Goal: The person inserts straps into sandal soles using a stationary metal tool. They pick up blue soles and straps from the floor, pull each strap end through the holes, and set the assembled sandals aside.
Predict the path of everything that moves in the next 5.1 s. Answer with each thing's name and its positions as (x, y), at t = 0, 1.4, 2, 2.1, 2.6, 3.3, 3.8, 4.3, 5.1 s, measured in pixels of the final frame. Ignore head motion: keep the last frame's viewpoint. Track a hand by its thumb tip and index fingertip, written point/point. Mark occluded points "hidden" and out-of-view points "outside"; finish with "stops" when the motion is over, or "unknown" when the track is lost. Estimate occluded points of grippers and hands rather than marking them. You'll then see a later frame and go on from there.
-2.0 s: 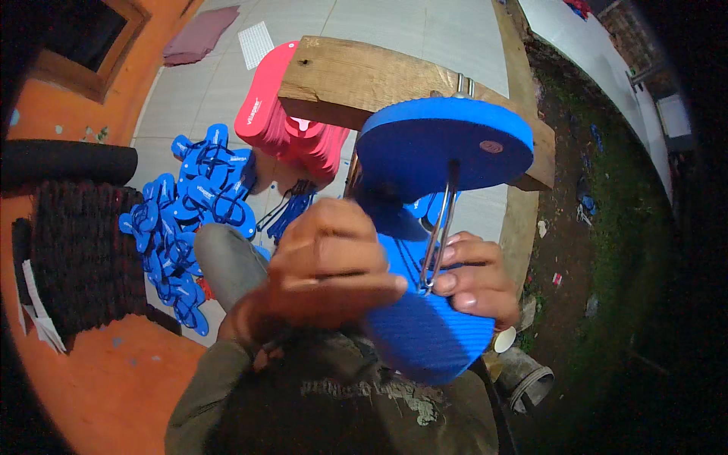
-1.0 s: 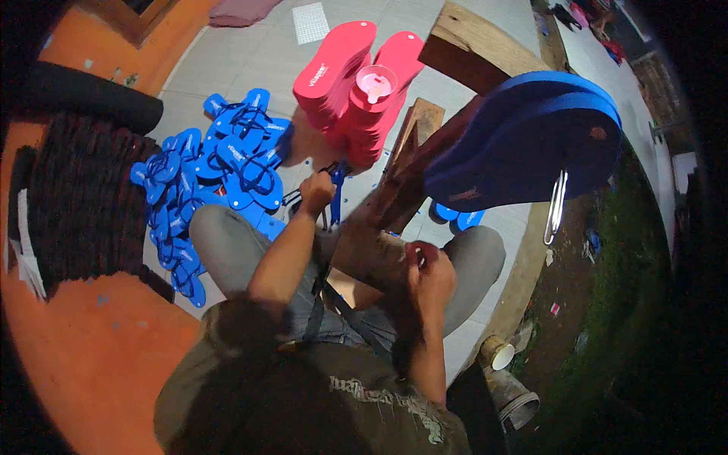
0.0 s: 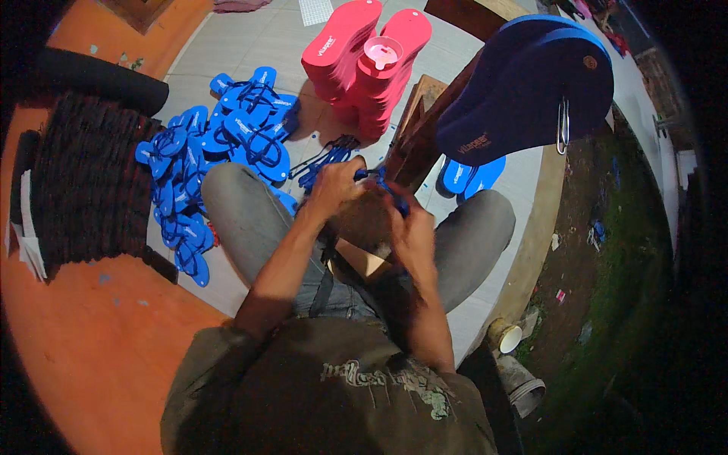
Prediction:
blue sandal sole: (528, 100) (528, 100) (528, 100) (528, 100) (528, 100) (528, 100) (528, 100) (528, 100) (532, 123)
blue V-shaped sandal strap: (384, 187) (498, 240) (471, 224) (470, 225) (435, 244) (427, 215) (528, 195) (544, 163) (548, 217)
blue V-shaped sandal strap: (366, 176) (382, 194) (382, 194) (382, 194) (382, 194) hidden hidden hidden hidden
left hand: (371, 178)/(357, 167) (497, 237)/(480, 263) (456, 208)/(456, 238) (457, 206)/(457, 235) (411, 241)/(403, 242) (400, 242)/(392, 230) (398, 206)/(387, 181) (405, 211)/(396, 185) (560, 60)/(537, 67)
right hand: (387, 207)/(387, 198) (526, 234)/(492, 221) (500, 221)/(468, 208) (497, 221)/(465, 206) (465, 227)/(457, 224) (427, 210)/(424, 200) (551, 169)/(531, 165) (563, 144)/(567, 135) (577, 109)/(571, 92)

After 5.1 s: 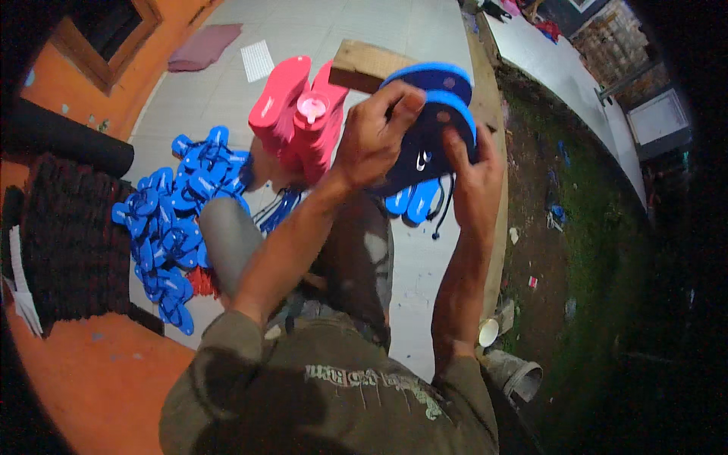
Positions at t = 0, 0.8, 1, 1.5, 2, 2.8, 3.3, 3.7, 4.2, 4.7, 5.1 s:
blue sandal sole: (421, 146) (337, 214) (353, 201) (400, 201) (421, 140) (399, 115) (399, 115) (399, 115) (399, 115) (399, 115) (409, 111)
blue V-shaped sandal strap: (441, 210) (392, 277) (379, 295) hidden hidden (360, 225) (365, 199) (368, 216) (372, 204) (355, 175) (382, 188)
left hand: (420, 97)/(416, 103) (300, 218)/(290, 201) (350, 208)/(343, 168) (384, 201)/(396, 179) (405, 147)/(375, 113) (361, 219)/(357, 219) (296, 209)/(321, 200) (363, 235)/(364, 226) (341, 259)/(352, 249) (314, 100)/(309, 113) (412, 77)/(397, 57)
right hand: (445, 126)/(447, 113) (409, 218)/(422, 203) (362, 218)/(381, 181) (411, 205)/(424, 183) (428, 159)/(443, 162) (352, 244)/(349, 238) (421, 247)/(424, 243) (375, 243)/(383, 225) (452, 230)/(457, 221) (447, 199)/(446, 192) (432, 156)/(416, 158)

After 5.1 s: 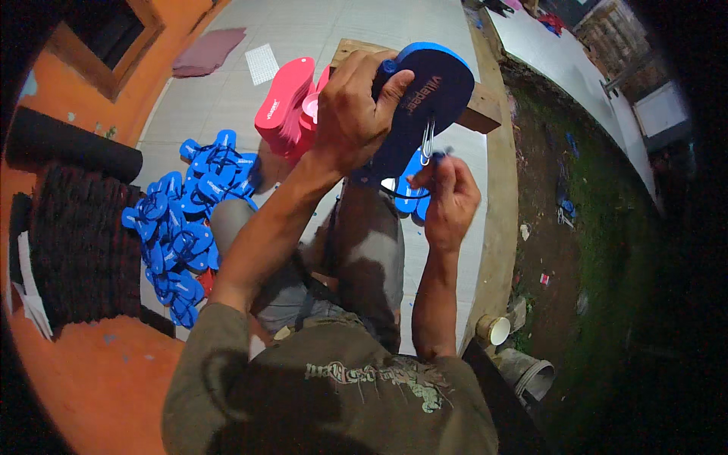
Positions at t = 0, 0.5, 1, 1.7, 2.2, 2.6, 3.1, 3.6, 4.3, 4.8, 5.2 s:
blue sandal sole: (412, 111) (415, 113) (417, 110) (413, 131) (420, 176) (405, 180) (425, 258) (433, 234) (445, 147) stops
blue V-shaped sandal strap: (387, 190) (390, 182) (398, 171) (406, 193) (413, 194) (393, 236) (374, 254) (377, 229) (381, 195) (406, 189) (418, 200)
left hand: (413, 77)/(397, 57) (450, 96)/(424, 75) (442, 91)/(430, 79) (417, 81)/(423, 83) (417, 167)/(410, 154) (410, 172)/(400, 159) (412, 258)/(419, 230) (411, 231)/(413, 198) (314, 177)/(326, 165) (409, 180)/(402, 176) (426, 198)/(409, 196)
right hand: (438, 155)/(421, 158) (432, 175)/(414, 164) (432, 176)/(414, 167) (463, 117)/(452, 108) (449, 172)/(437, 164) (425, 177)/(423, 173) (426, 254)/(440, 238) (440, 232)/(454, 220) (446, 140)/(463, 124) (449, 142)/(465, 126) (448, 146)/(462, 127)

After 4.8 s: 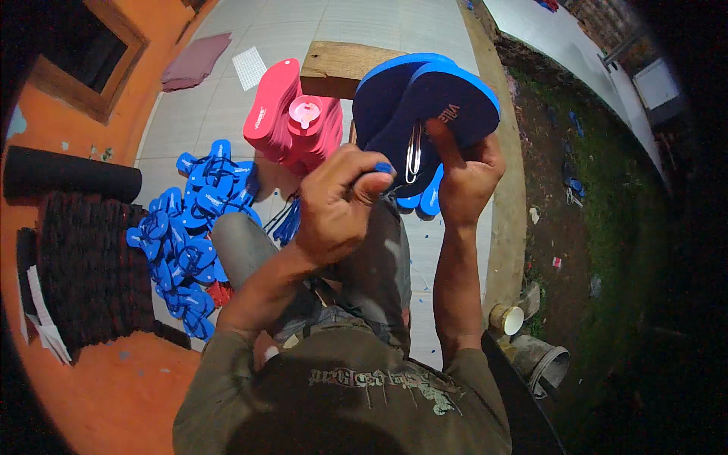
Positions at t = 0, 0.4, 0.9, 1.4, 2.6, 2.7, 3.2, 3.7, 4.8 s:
blue sandal sole: (435, 127) (436, 124) (432, 153) (397, 226) (345, 252) (347, 249) (337, 228) (279, 201) (320, 245)
blue V-shaped sandal strap: (387, 182) (403, 193) (408, 208) (380, 264) (339, 252) (338, 252) (334, 247) (273, 205) hidden
blue V-shaped sandal strap: hidden hidden hidden hidden hidden hidden hidden (339, 230) (350, 197)
left hand: (385, 172)/(381, 167) (411, 190)/(394, 189) (400, 121)/(402, 109) (394, 216)/(381, 194) (358, 263)/(348, 262) (359, 271)/(349, 270) (285, 231)/(291, 231) (259, 180)/(256, 187) (340, 165)/(347, 165)
right hand: (433, 124)/(450, 105) (432, 128)/(447, 105) (431, 154)/(442, 132) (407, 214)/(412, 196) (356, 238)/(356, 234) (359, 236)/(359, 235) (369, 203)/(367, 197) (340, 246)/(348, 239) (365, 247)/(369, 236)

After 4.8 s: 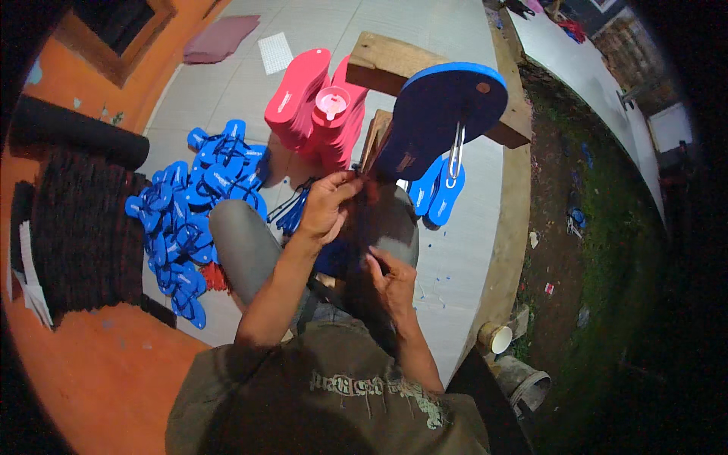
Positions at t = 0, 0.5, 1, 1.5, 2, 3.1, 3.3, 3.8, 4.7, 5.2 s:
blue sandal sole: (438, 119) (441, 110) (440, 107) (423, 151) (390, 208) (418, 205) (421, 201) (435, 101) stops
blue V-shaped sandal strap: (362, 210) (430, 188) (431, 179) (403, 199) (385, 259) hidden hidden (364, 202) (385, 174) (410, 178)
left hand: (357, 179)/(364, 179) (429, 180)/(430, 171) (434, 175)/(435, 164) (468, 126)/(451, 110) (406, 276)/(389, 258) (414, 209)/(432, 189) (413, 202)/(428, 181) (386, 149)/(361, 140) (294, 141)/(304, 143) (473, 43)/(448, 51)
right hand: (369, 260)/(374, 250) (473, 86)/(486, 76) (468, 85)/(471, 83) (471, 121)/(461, 123) (428, 232)/(446, 212) (444, 221)/(454, 192) (445, 204)/(458, 180) (392, 185)/(398, 178) (490, 225)/(484, 213) (451, 139)/(433, 153)

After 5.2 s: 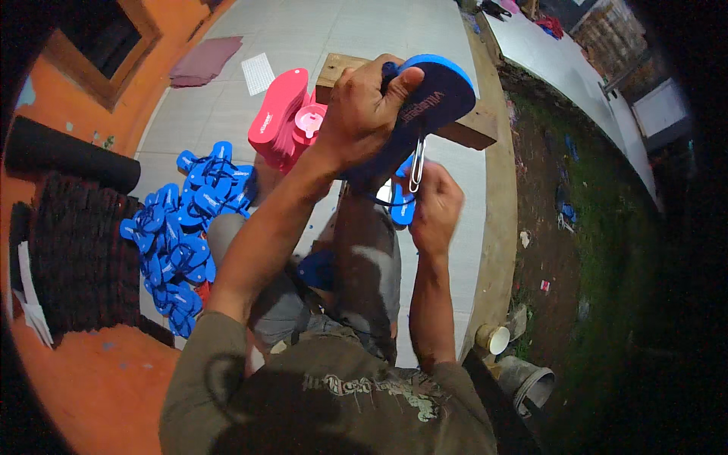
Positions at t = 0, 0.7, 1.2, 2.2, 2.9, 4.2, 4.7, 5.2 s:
blue sandal sole: (409, 119) (404, 121) (401, 146) (424, 246) (443, 136) (428, 176) (415, 388) (400, 240)
blue V-shaped sandal strap: (381, 200) (382, 198) (389, 226) (333, 235) (363, 154) (386, 216) (378, 246) (372, 268)
left hand: (427, 73)/(409, 79) (450, 97)/(433, 90) (420, 104)/(414, 115) (389, 227)/(395, 201) (383, 134)/(374, 128) (383, 128)/(377, 125) (398, 241)/(398, 215) (365, 232)/(362, 208)
right hand: (418, 160)/(404, 173) (427, 184)/(398, 194) (453, 124)/(434, 124) (427, 218)/(440, 214) (438, 123)/(464, 107) (433, 164)/(446, 142) (466, 217)/(460, 186) (396, 239)/(401, 230)

